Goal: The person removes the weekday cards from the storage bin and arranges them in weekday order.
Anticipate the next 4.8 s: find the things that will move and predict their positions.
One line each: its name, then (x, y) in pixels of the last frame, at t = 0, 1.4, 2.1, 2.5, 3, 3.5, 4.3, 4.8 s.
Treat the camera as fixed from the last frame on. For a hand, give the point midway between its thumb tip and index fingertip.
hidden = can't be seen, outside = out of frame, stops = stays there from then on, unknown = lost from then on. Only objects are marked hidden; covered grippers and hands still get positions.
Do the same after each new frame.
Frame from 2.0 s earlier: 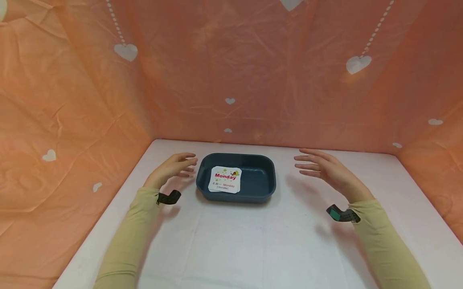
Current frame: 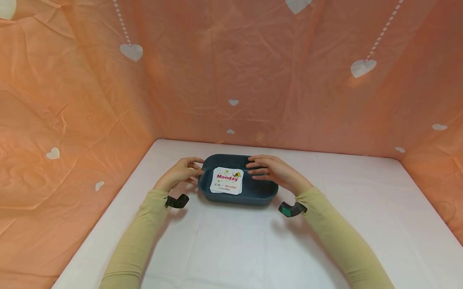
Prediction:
right hand: (249, 159) (244, 163) (240, 165) (236, 166) (234, 167) (232, 169) (234, 173) (235, 172)

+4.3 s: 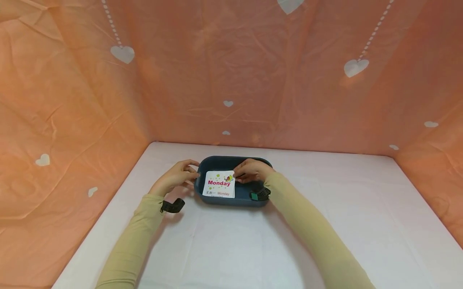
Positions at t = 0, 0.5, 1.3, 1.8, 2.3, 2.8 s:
white Monday card: (219, 184) (220, 184) (222, 184) (223, 181) (232, 176) (251, 173)
right hand: (230, 174) (231, 173) (233, 174) (235, 172) (246, 167) (266, 165)

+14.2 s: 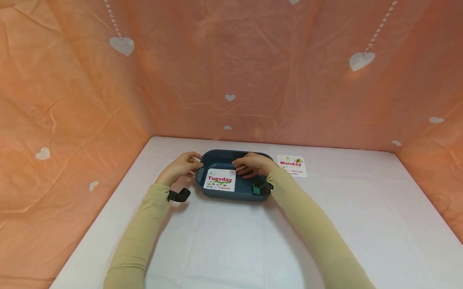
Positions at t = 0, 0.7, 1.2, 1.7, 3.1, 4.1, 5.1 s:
white Tuesday card: (220, 180) (220, 180) (221, 179) (221, 179) (224, 177) (224, 170) (228, 172)
right hand: (231, 166) (231, 168) (231, 169) (232, 171) (235, 169) (238, 169) (241, 165)

